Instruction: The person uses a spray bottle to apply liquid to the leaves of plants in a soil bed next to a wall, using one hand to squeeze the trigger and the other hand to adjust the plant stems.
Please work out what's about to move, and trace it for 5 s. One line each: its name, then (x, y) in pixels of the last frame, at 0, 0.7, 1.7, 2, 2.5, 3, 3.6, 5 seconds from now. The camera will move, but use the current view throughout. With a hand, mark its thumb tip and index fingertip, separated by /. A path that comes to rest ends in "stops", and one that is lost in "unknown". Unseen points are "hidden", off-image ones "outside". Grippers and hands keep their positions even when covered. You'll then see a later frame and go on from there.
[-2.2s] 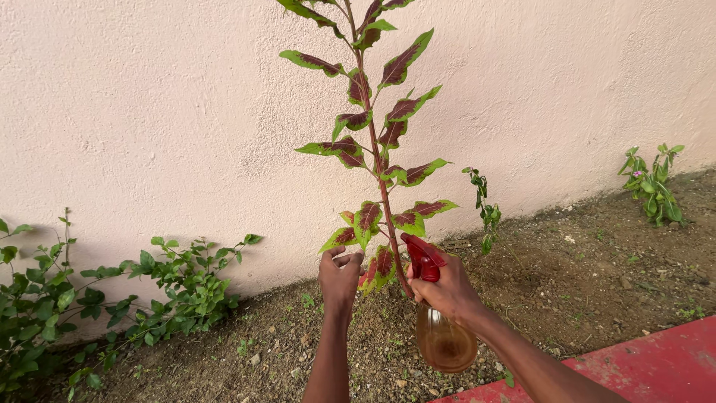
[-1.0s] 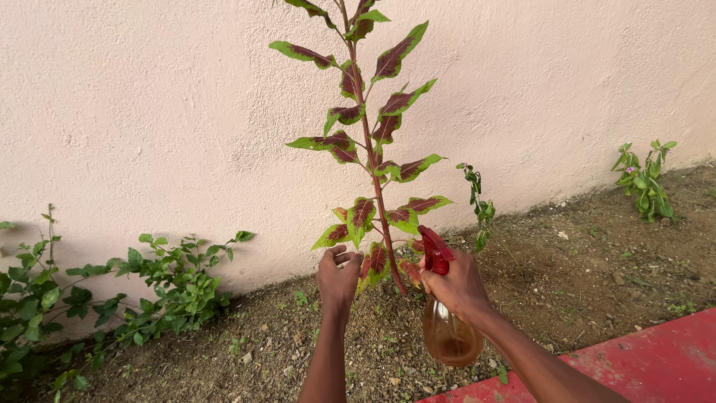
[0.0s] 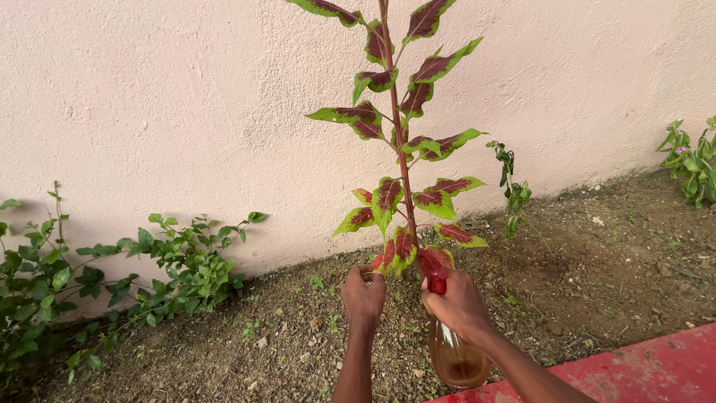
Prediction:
amber spray bottle with red trigger head: (453, 335) (492, 364) (395, 301) (337, 278) (291, 294) (253, 289) (246, 302) (238, 336)
left hand: (378, 276)/(369, 270) (383, 284)/(373, 281) (283, 251)/(280, 249) (185, 232)/(183, 230) (93, 252)/(97, 256) (96, 263)/(101, 268) (116, 264)/(120, 267) (156, 286)/(163, 284)
right hand: (426, 290)/(431, 294) (464, 325)/(467, 329) (365, 272)/(367, 250) (305, 242)/(310, 228) (261, 258)/(270, 251) (229, 256)/(238, 252) (233, 271)/(244, 263) (230, 305)/(237, 296)

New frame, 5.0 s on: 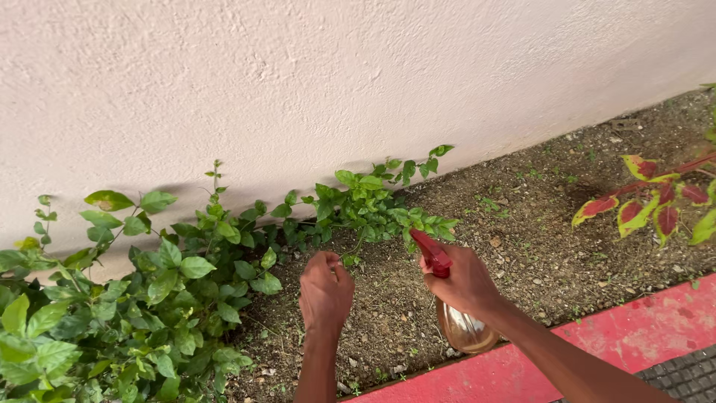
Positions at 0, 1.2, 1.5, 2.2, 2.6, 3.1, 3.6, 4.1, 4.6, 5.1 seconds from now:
amber spray bottle with red trigger head: (459, 309) (476, 305) (483, 305) (490, 313) (489, 309) (485, 303) (491, 318) (505, 328) (498, 327) (497, 318)
left hand: (337, 269)/(338, 262) (339, 267)/(340, 262) (341, 267)/(341, 263) (342, 276)/(343, 273) (341, 279)/(342, 276) (340, 285)/(343, 280) (341, 289)/(343, 284) (341, 293)/(345, 288) stops
right hand: (428, 277)/(426, 266) (443, 270)/(443, 262) (452, 267)/(452, 259) (462, 281)/(460, 267) (461, 275)/(459, 264) (460, 272)/(460, 259) (461, 284)/(457, 278) (475, 289)/(475, 285) (467, 293)/(467, 282) (463, 286)/(465, 277)

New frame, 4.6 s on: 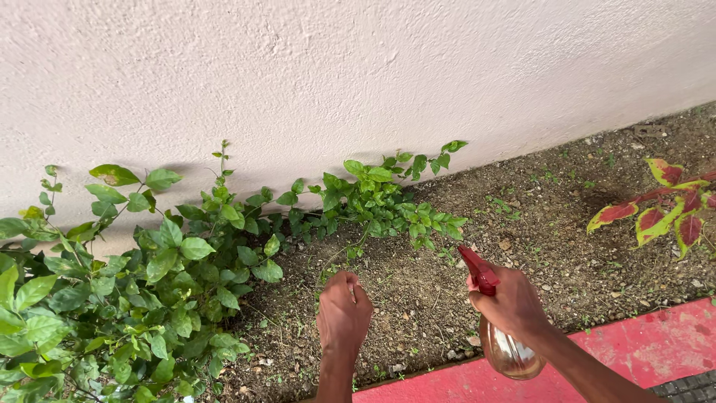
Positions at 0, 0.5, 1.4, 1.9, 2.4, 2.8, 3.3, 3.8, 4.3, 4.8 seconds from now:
amber spray bottle with red trigger head: (505, 331) (504, 322) (488, 330) (479, 330) (467, 316) (479, 288) (505, 306) (504, 336) (500, 325) (490, 324)
right hand: (475, 295)/(475, 284) (471, 288)/(473, 279) (457, 297)/(456, 286) (447, 302)/(443, 289) (435, 286)/(432, 268) (451, 257)/(453, 242) (478, 266)/(477, 257) (472, 294)/(474, 294) (468, 289)/(469, 284) (454, 289)/(451, 279)

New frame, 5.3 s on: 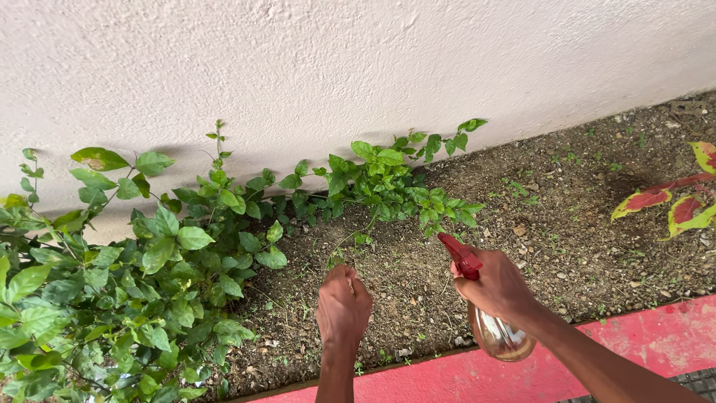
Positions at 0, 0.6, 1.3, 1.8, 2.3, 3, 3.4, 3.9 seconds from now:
amber spray bottle with red trigger head: (492, 316) (506, 300) (498, 313) (524, 318) (500, 321) (520, 326) (499, 328) (487, 320)
left hand: (350, 281)/(351, 277) (357, 290)/(360, 288) (355, 296)/(357, 293) (352, 295)/(356, 292) (352, 296)/(356, 295) (352, 299)/(353, 295) stops
right hand: (457, 280)/(456, 270) (477, 262)/(479, 253) (469, 271)/(468, 261) (497, 276)/(498, 271) (468, 281)/(471, 277) (490, 279)/(493, 276) (466, 281)/(467, 274) (455, 271)/(462, 277)

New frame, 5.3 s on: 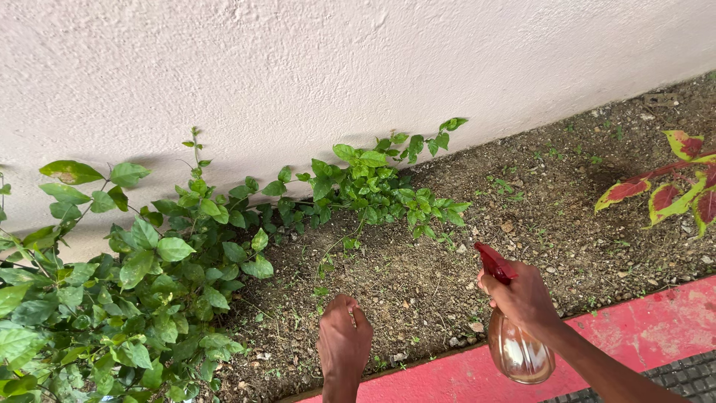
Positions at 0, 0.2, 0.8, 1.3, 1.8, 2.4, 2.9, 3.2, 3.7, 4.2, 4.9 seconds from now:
amber spray bottle with red trigger head: (515, 331) (511, 327) (486, 307) (479, 311) (488, 289) (482, 259) (478, 236) (474, 228) (478, 240) (473, 247) (484, 258)
left hand: (351, 311)/(353, 306) (352, 305)/(355, 302) (342, 287)/(344, 282) (330, 291)/(334, 287) (326, 271)/(329, 271) (314, 203)/(312, 205) (318, 196)/(318, 199) (321, 203)/(319, 205) (319, 210)/(318, 213) (318, 225)/(318, 226) (323, 238)/(323, 241)
right hand: (486, 279)/(486, 284) (483, 274)/(485, 282) (453, 259)/(458, 267) (442, 262)/(450, 266) (450, 240)/(460, 250) (447, 210)/(458, 218) (444, 188)/(450, 193) (442, 182)/(454, 190) (442, 194)/(449, 197) (435, 202)/(445, 209) (444, 215)/(455, 220)

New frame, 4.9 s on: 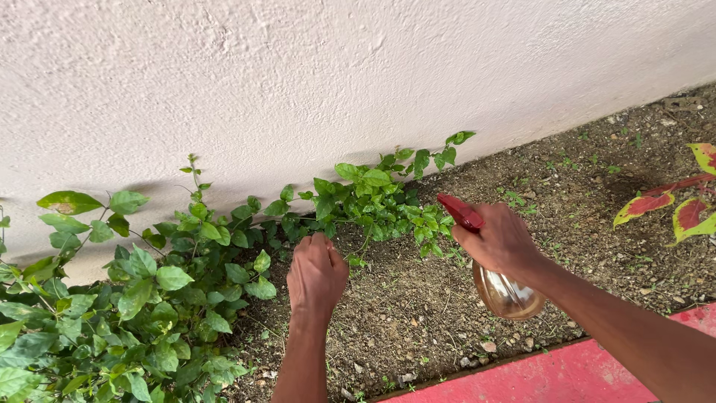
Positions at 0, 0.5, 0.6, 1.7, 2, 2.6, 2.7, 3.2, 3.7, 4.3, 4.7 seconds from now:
amber spray bottle with red trigger head: (498, 274) (507, 286) (514, 292) (494, 295) (481, 317) (524, 301) (523, 297) (503, 316) (510, 324) (525, 313) (531, 302)
left hand: (328, 250)/(328, 252) (328, 258)/(329, 258) (327, 260)/(328, 259) (324, 279)/(324, 277) (308, 292)/(309, 286) (320, 296)/(322, 294) (323, 296)/(325, 295) (325, 298)/(326, 296) (324, 302)/(325, 297) (324, 304)/(326, 298) (324, 298)/(325, 290)
right hand: (456, 227)/(467, 232) (467, 240)/(475, 244) (474, 243)/(482, 248) (457, 244)/(461, 242) (441, 274)/(445, 262) (485, 246)/(496, 253) (485, 244)/(498, 252) (450, 278)/(458, 279) (456, 286)/(459, 293) (480, 260)/(477, 267) (488, 254)/(499, 258)

